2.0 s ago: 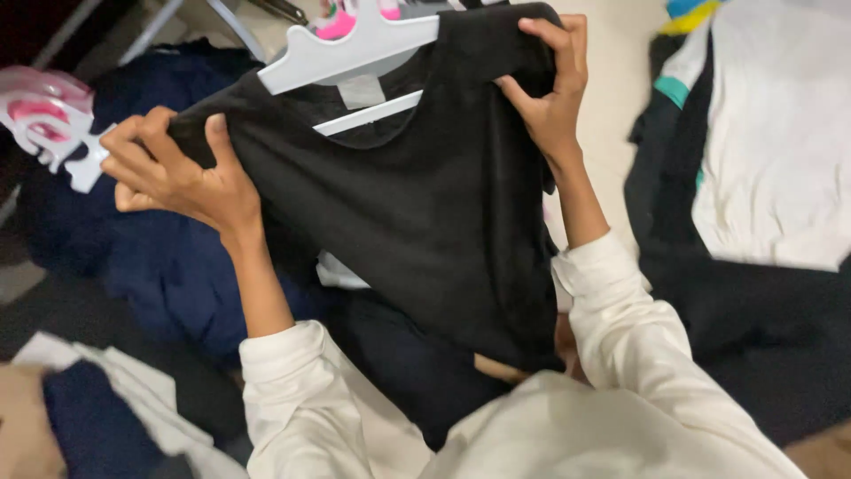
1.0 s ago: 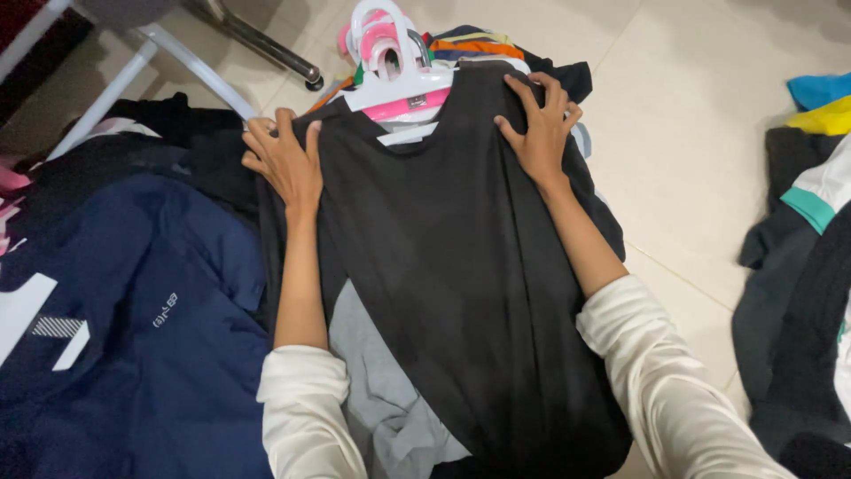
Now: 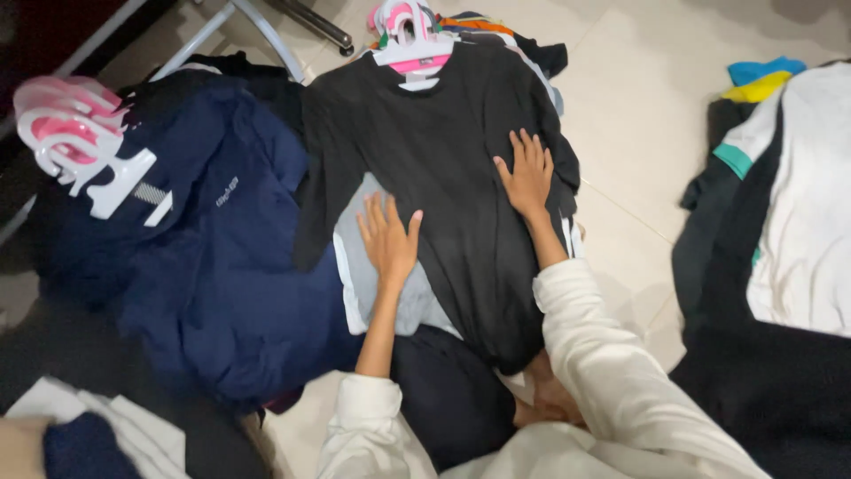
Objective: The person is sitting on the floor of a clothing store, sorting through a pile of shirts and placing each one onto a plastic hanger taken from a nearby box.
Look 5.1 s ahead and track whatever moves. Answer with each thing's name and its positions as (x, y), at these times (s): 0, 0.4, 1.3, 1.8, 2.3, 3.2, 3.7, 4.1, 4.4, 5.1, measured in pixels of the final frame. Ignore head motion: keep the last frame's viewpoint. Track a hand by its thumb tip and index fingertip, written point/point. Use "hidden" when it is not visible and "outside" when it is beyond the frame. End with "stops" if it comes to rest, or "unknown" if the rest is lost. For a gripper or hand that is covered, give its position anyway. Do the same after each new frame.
black T-shirt on white hanger: (439, 193) (444, 171) (460, 180) (434, 197) (434, 196) (433, 187) (434, 185) (437, 188) (442, 190) (435, 206)
left hand: (416, 211)/(392, 195) (412, 229)/(396, 217) (404, 248)/(402, 237) (328, 285)/(327, 289) (389, 294)/(356, 277) (401, 300)/(397, 264) (396, 311)/(397, 282) (407, 329)/(420, 309) (399, 327)/(414, 324) (385, 307)/(383, 309)
right hand: (494, 158)/(513, 132) (524, 252)/(543, 238) (618, 252)/(603, 260) (533, 295)/(545, 287) (549, 239)/(566, 222) (504, 322)/(520, 258) (534, 332)/(535, 285) (566, 313)/(565, 305) (591, 305)/(581, 301) (611, 304)/(602, 288)

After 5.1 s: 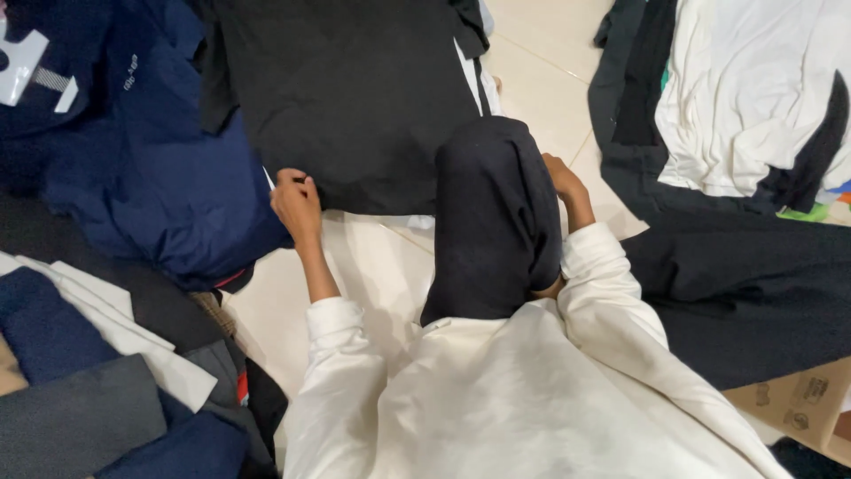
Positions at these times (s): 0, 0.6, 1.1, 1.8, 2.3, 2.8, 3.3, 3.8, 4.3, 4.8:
black T-shirt on white hanger: (348, 82) (340, 65) (338, 56) stops
white plastic hanger: hidden hidden hidden hidden outside outside outside outside outside (838, 190)
left hand: (306, 179)/(305, 181) (298, 174)/(293, 179) (292, 169)/(282, 160) (279, 182)/(236, 182) (327, 165)/(319, 164) (651, 129)/(657, 112) (825, 268)/(826, 266) (827, 266)/(826, 266) (830, 257)/(833, 232) (744, 171)/(752, 189)
right hand: (518, 144)/(511, 133) (561, 161)/(561, 153) (594, 161)/(592, 153) (615, 164)/(607, 152) (620, 173)/(613, 161) (846, 224)/outside outside outside outside (819, 154)/(845, 125)

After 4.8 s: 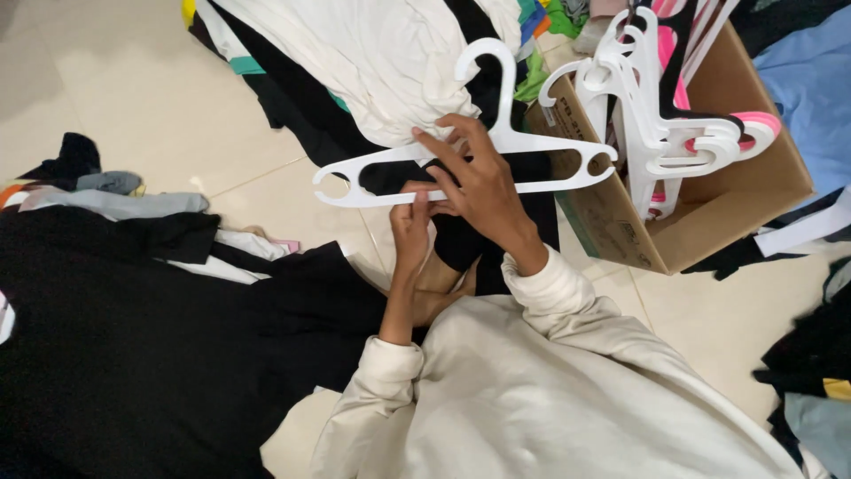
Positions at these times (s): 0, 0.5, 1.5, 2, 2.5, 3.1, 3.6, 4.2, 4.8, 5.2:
white plastic hanger: (472, 162) (413, 125) (415, 57) (413, 83) (435, 103) (476, 115) (461, 141) (496, 128) (492, 170) (482, 208)
white long-sleeved shirt: (379, 53) (379, 53) (379, 53) (343, 12) (357, 23) (400, 55) (396, 70) (412, 94) stops
left hand: (422, 184)/(444, 182) (383, 149)/(384, 135) (391, 144)/(393, 149) (420, 135)/(402, 124) (431, 120)/(443, 142) (425, 132)/(430, 139) (419, 140)/(423, 159) (377, 180)/(369, 177) (454, 189)/(454, 184) (405, 168)/(410, 176)
right hand: (430, 162)/(417, 134) (470, 121)/(484, 133) (464, 90)/(464, 89) (471, 112)/(471, 113) (500, 148)/(499, 152) (549, 173)/(543, 177) (533, 195)/(529, 195) (570, 168)/(566, 175) (527, 177)/(557, 199) (522, 201)/(542, 214)

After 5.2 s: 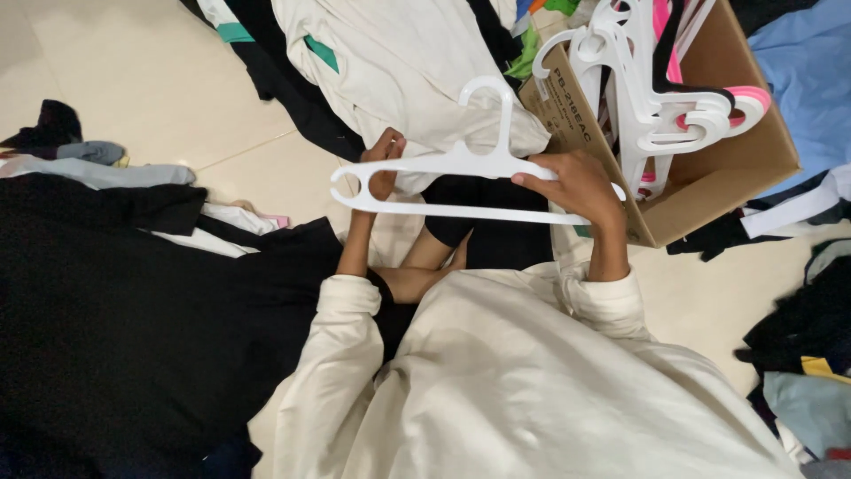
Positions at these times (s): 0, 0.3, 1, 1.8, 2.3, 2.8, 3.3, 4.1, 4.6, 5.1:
white plastic hanger: (479, 180) (473, 212) (443, 190) (436, 181) (435, 171) (429, 175) (431, 179) (430, 183) (426, 196) (408, 189)
white long-sleeved shirt: (412, 67) (408, 68) (416, 79) (405, 75) (398, 87) (395, 95) (394, 102) (408, 119) (415, 125) (415, 137)
left hand: (401, 140)/(406, 150) (390, 141)/(389, 146) (446, 189)/(449, 193) (425, 205)/(411, 174) (452, 221)/(448, 184) (445, 223)/(459, 204) (438, 216)/(449, 212) (422, 212)/(426, 184) (448, 227)/(459, 216) (366, 136)/(379, 143)
right hand: (519, 173)/(539, 187) (506, 198)/(516, 204) (467, 186)/(476, 176) (472, 169)/(464, 128) (461, 154)/(478, 115) (450, 161)/(468, 125) (449, 168)/(451, 121) (454, 168)/(448, 125) (448, 172)/(437, 134) (453, 175)/(440, 151)

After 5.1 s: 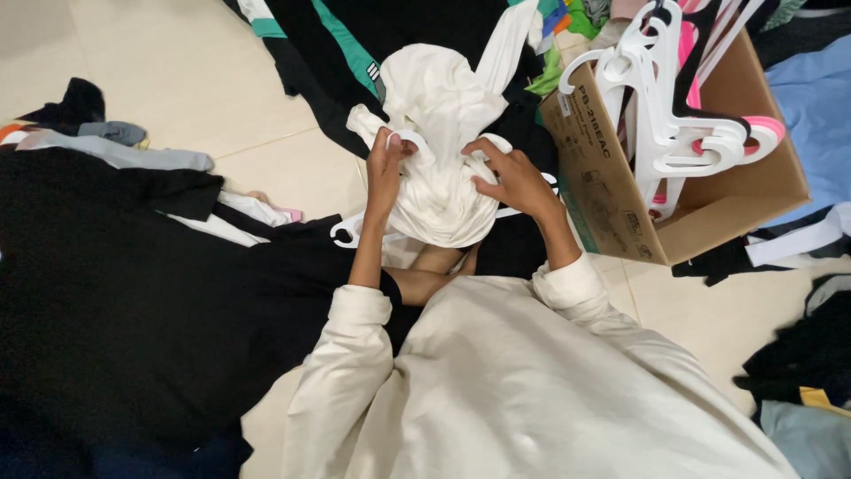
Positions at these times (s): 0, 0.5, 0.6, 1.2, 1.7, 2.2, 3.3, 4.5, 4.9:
white plastic hanger: (428, 189) (383, 163) (379, 164) (376, 165) (401, 157) (424, 162) (446, 154) (445, 173) (457, 164)
white long-sleeved shirt: (439, 140) (437, 127) (433, 128) (440, 160) (440, 158) (444, 165) (427, 171) (423, 178) (391, 168)
left hand: (392, 134)/(404, 143) (299, 131)/(317, 143) (281, 129)/(303, 138) (374, 102)/(383, 126) (339, 112)/(361, 133) (374, 133)/(365, 136) (377, 120)/(376, 144) (333, 137)/(332, 144) (226, 155)/(235, 161)
right hand: (474, 179)/(464, 154) (543, 128)/(548, 119) (537, 140)/(542, 131) (467, 185)/(467, 188) (454, 164)/(455, 164) (465, 175)/(459, 167) (485, 169)/(488, 170) (483, 177)/(480, 167) (492, 168)/(493, 165)

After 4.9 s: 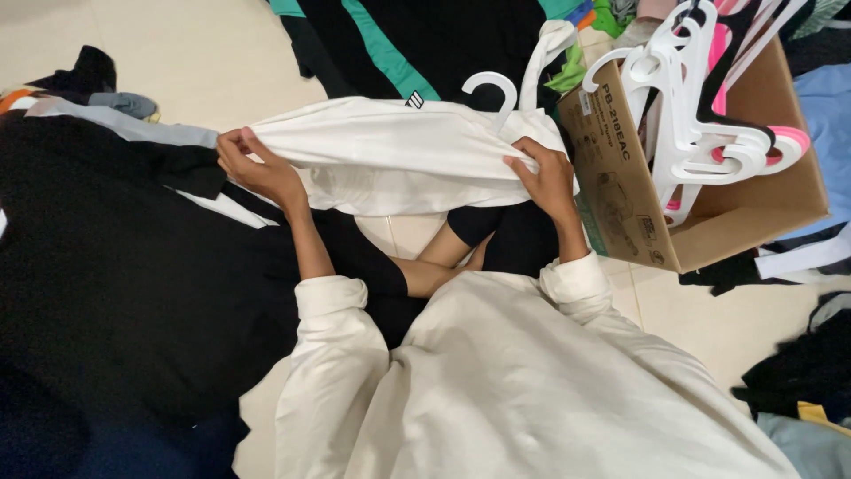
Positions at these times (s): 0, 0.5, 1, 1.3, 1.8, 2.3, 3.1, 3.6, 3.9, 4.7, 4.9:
white plastic hanger: (472, 153) (464, 163) (467, 150) (460, 153) (436, 162) (395, 168) (394, 141) (399, 145) (407, 148) (459, 141) (464, 141)
white long-sleeved shirt: (406, 153) (430, 166) (421, 159) (421, 162) (440, 165) (434, 167) (426, 159) (432, 160) (426, 165) (432, 166) (423, 170)
left hand: (239, 129)/(247, 136) (350, 122)/(345, 146) (301, 113)/(306, 128) (324, 118)/(329, 136) (425, 157)/(426, 165) (393, 174)/(387, 174) (372, 139)/(366, 153) (384, 149)/(370, 157) (393, 148)/(374, 156) (382, 137)/(377, 130) (361, 141)/(357, 147)
right hand: (507, 160)/(509, 156) (501, 170)/(497, 163) (510, 156)/(506, 154) (497, 158)/(494, 153) (472, 156)/(473, 157) (520, 134)/(529, 152) (520, 124)/(516, 101) (551, 105)/(542, 100) (496, 129)/(494, 118) (497, 142)/(501, 139) (502, 139)/(508, 143)

